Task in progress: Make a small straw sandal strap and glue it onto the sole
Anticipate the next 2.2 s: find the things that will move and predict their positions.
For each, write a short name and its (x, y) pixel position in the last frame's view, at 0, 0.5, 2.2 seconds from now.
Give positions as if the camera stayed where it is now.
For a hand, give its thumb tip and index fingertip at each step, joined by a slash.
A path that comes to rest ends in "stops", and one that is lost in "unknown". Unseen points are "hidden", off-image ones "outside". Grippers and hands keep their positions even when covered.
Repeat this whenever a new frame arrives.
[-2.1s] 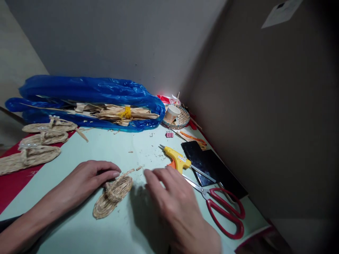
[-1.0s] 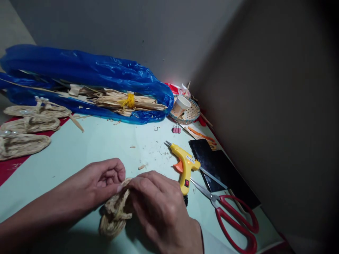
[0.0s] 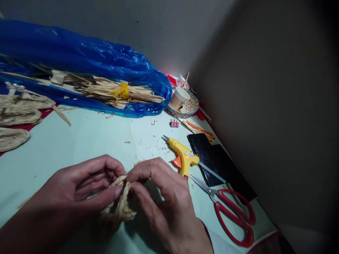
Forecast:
small woven straw sandal: (117, 205) (110, 218) (99, 217)
left hand: (128, 183)/(122, 182) (132, 190)/(120, 183) (132, 208)/(128, 163)
right hand: (130, 182)/(125, 186) (132, 185)/(117, 188) (134, 184)/(133, 192)

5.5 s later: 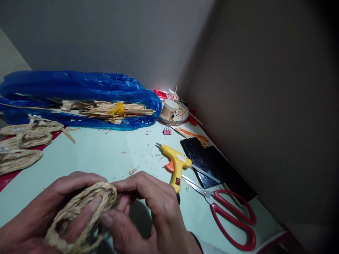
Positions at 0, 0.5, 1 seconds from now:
small woven straw sandal: (81, 216) (86, 220) (96, 210)
right hand: (101, 210)/(108, 200) (93, 203)/(117, 208) (103, 201)/(120, 195)

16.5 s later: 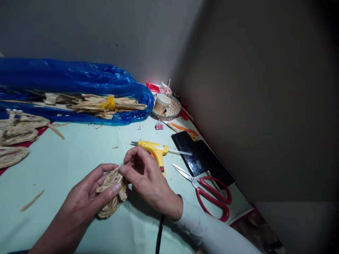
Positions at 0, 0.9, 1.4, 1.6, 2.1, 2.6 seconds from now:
small woven straw sandal: (112, 192) (100, 187) (94, 177) (93, 179) (99, 177) (98, 182)
left hand: (122, 180)/(118, 166) (91, 161)/(116, 154) unknown
right hand: (114, 173)/(127, 165) (115, 173)/(111, 167) (117, 168)/(121, 159) (117, 171)/(119, 166) (120, 166)/(111, 156) (108, 193)/(110, 185)

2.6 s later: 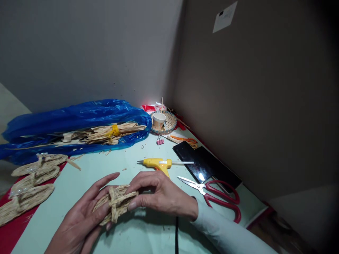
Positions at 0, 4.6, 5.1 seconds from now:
small woven straw sandal: (115, 203) (1, 185) (44, 173)
left hand: (114, 197)/(112, 173) outside/(4, 183) (44, 176)/(48, 174)

